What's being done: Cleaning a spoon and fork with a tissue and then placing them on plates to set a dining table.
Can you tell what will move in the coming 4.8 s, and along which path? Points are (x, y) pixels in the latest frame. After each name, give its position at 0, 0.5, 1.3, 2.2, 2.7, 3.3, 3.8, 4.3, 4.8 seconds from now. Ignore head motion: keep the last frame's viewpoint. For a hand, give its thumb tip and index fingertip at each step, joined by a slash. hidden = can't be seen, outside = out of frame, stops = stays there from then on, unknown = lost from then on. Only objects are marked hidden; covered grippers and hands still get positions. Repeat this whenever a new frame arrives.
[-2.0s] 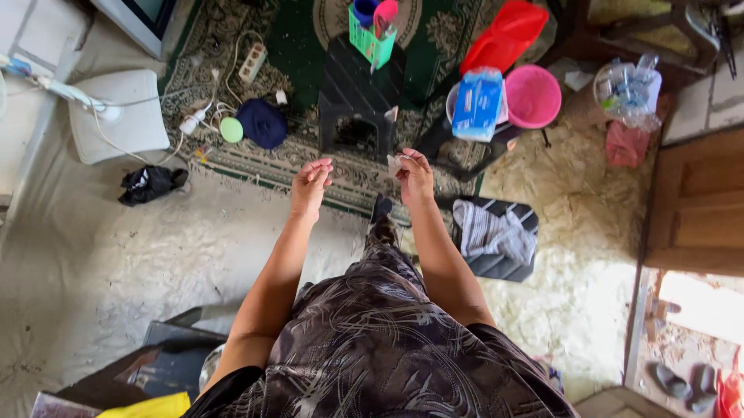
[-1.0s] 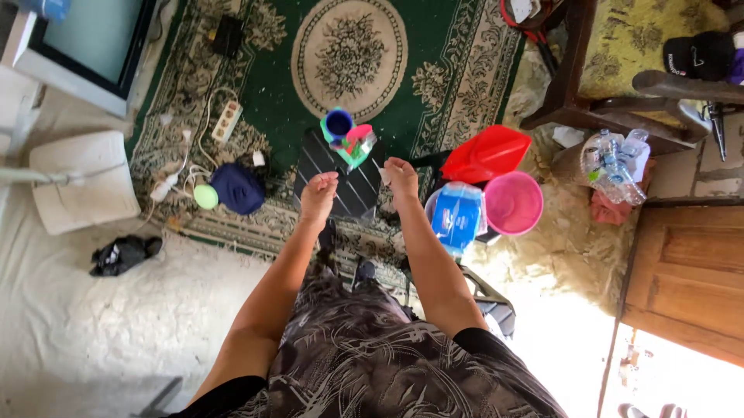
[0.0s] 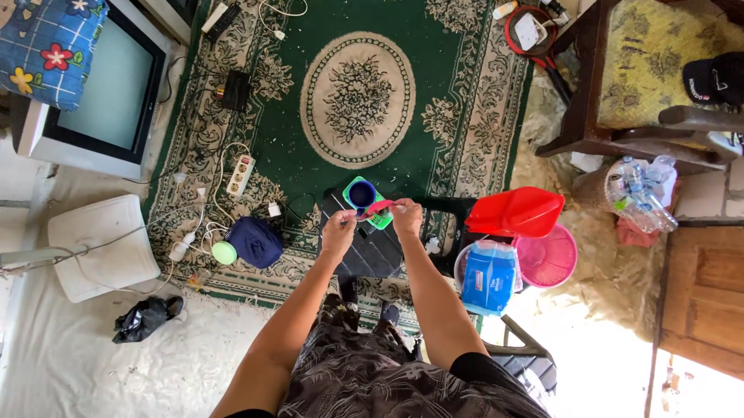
white tissue: (396, 207) (406, 217) (417, 221) (309, 257) (212, 397) outside outside outside outside
metal fork: (374, 214) (388, 213) (393, 224) (296, 306) outside outside outside outside outside
left hand: (355, 216)/(355, 213) (366, 214)/(364, 209) (371, 238)/(368, 230) (298, 337)/(306, 330) outside outside outside outside outside
right hand: (390, 207)/(396, 204) (409, 204)/(412, 205) (422, 204)/(421, 207) (309, 254)/(297, 238) (208, 397)/(194, 386) outside outside outside outside

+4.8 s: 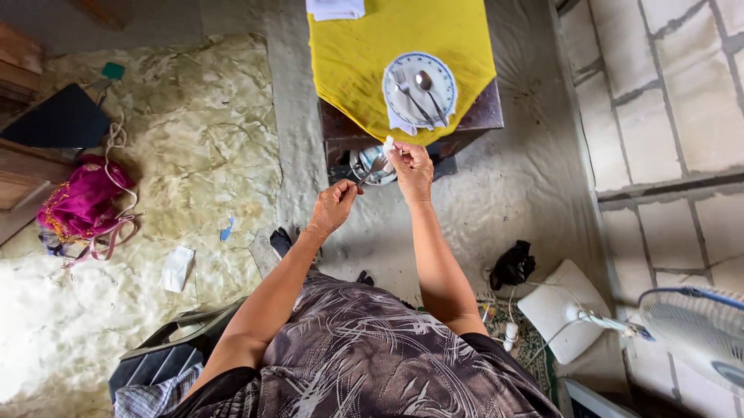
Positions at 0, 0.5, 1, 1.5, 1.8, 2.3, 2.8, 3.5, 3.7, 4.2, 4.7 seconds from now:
white tissue: (388, 149) (288, 78) (252, 29) outside outside outside outside outside outside outside outside
metal fork: (370, 172) (273, 100) (237, 51) outside outside outside outside outside outside outside outside
left hand: (355, 189)/(358, 192) (256, 120)/(262, 126) (219, 71)/(226, 78) outside outside outside outside outside outside outside outside
right hand: (390, 152)/(395, 144) (290, 80)/(294, 73) (253, 31)/(257, 25) outside outside outside outside outside outside outside outside

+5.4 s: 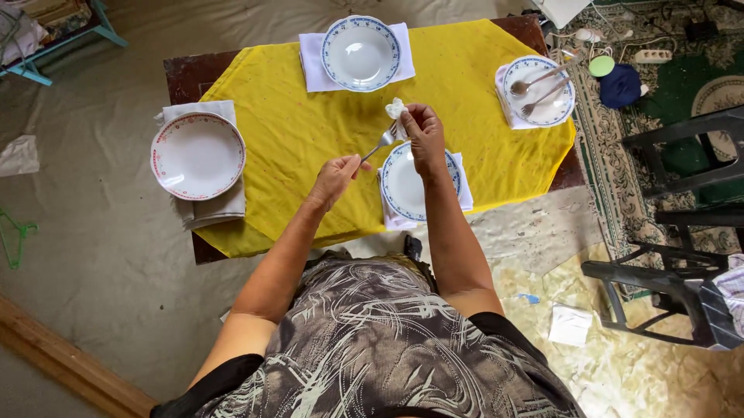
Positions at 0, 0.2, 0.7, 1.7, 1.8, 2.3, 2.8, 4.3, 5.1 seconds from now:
white tissue: (395, 111) (416, 109) (396, 128) (388, 140) (386, 139) (402, 134) (370, 140) (396, 195) (418, 227)
metal fork: (380, 143) (386, 136) (387, 147) (386, 142) (390, 140) (391, 134) (387, 125) (402, 189) (401, 198)
left hand: (359, 158)/(369, 171) (366, 160)/(371, 165) (374, 163)/(376, 167) (371, 165)/(374, 169) (375, 166)/(380, 171) (372, 170)/(378, 166) (371, 166)/(377, 165) (394, 170)/(396, 170) (392, 187)/(392, 184)
right hand: (404, 111)/(405, 110) (426, 107)/(427, 107) (400, 136)/(404, 124) (395, 142)/(394, 139) (390, 141)/(388, 142) (404, 135)/(401, 142) (382, 142)/(379, 145) (401, 186)/(397, 191) (417, 224)/(417, 227)

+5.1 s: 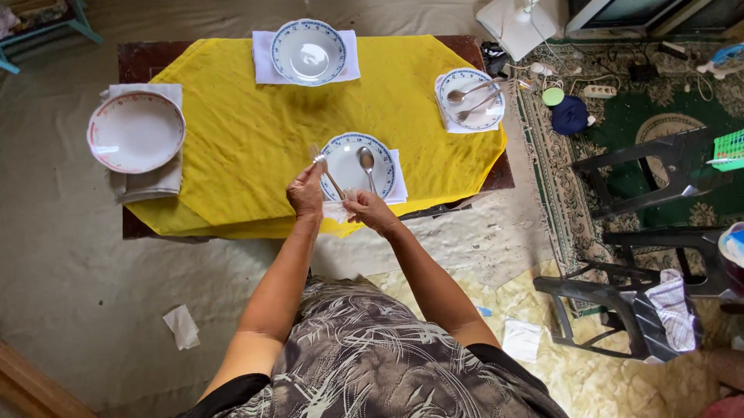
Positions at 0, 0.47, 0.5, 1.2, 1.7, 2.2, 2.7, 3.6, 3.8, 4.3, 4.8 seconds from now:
white tissue: (345, 206) (354, 207) (354, 205) (346, 145) (349, 142) (339, 195) (343, 199) (360, 192) (363, 193) (402, 209) (483, 231)
metal fork: (330, 176) (322, 181) (324, 181) (313, 157) (314, 177) (333, 169) (335, 174) (355, 170) stops
left hand: (318, 163)/(320, 161) (313, 173)/(314, 170) (315, 174)/(315, 170) (313, 159)/(315, 155) (315, 169)/(317, 167) (334, 171)/(329, 167) (331, 177)/(329, 173) (330, 179)/(330, 176) (333, 181)/(335, 178) (394, 203)/(399, 198) (482, 232)/(484, 227)
right hand: (344, 202)/(345, 206) (348, 210)/(352, 215) (347, 209)/(351, 214) (349, 155)/(349, 150) (355, 146)/(357, 144) (330, 198)/(336, 196) (336, 203)/(344, 199) (361, 194)/(365, 195) (369, 196)/(370, 193) (404, 218)/(409, 210) (486, 242)/(494, 235)

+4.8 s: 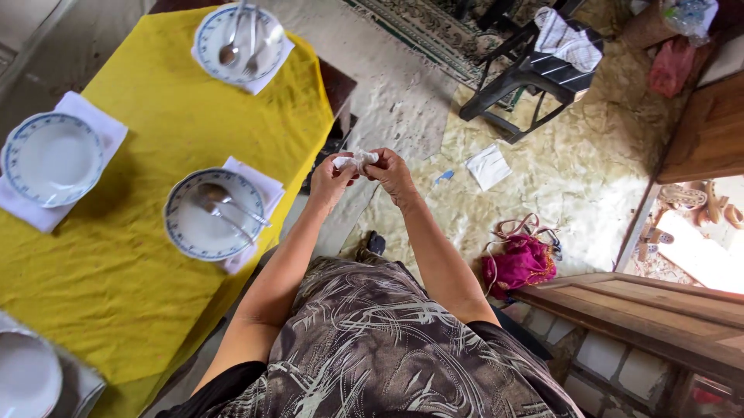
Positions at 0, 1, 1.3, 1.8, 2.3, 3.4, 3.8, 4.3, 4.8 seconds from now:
white tissue: (356, 161) (453, 59) outside outside outside outside outside outside hidden
left hand: (354, 166)/(353, 158) (452, 61)/(448, 58) (465, 4)/(461, 1) outside outside outside outside outside outside
right hand: (366, 167)/(368, 155) (467, 57)/(462, 57) outside outside outside outside outside outside outside

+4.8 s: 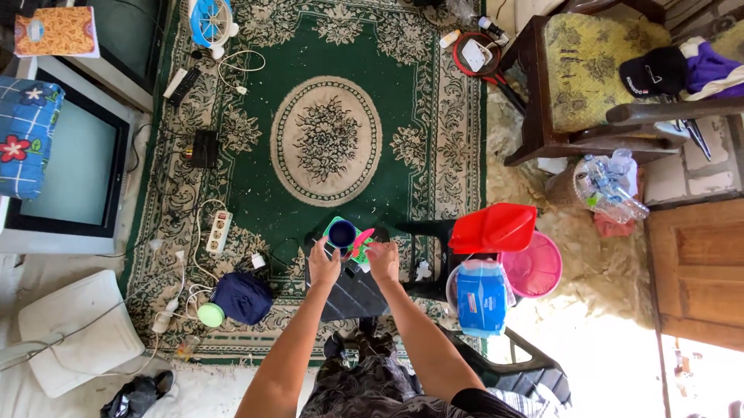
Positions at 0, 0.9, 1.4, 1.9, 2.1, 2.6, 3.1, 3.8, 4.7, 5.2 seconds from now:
white tissue: hidden hidden hidden hidden (379, 281) (355, 289) (309, 301) (237, 333) outside outside
metal spoon: hidden hidden hidden hidden (374, 275) (344, 296) (279, 300) (223, 353) outside outside
green utensil holder with blue cup: (350, 242) (350, 239) (347, 259) (346, 258) (344, 261) (344, 276) stops
left hand: (338, 249)/(325, 235) (342, 242)/(324, 228) (337, 265)/(322, 250) (336, 268)/(319, 253) (332, 275)/(318, 260) (330, 318)/(329, 307) (276, 333)/(282, 326) (238, 383)/(243, 374) outside outside
right hand: (367, 250)/(375, 246) (368, 245)/(368, 242) (368, 264)/(368, 260) (380, 268)/(378, 263) (388, 272)/(387, 267) (360, 284)/(361, 278) (308, 289)/(309, 271) (245, 320)/(232, 312) outside outside

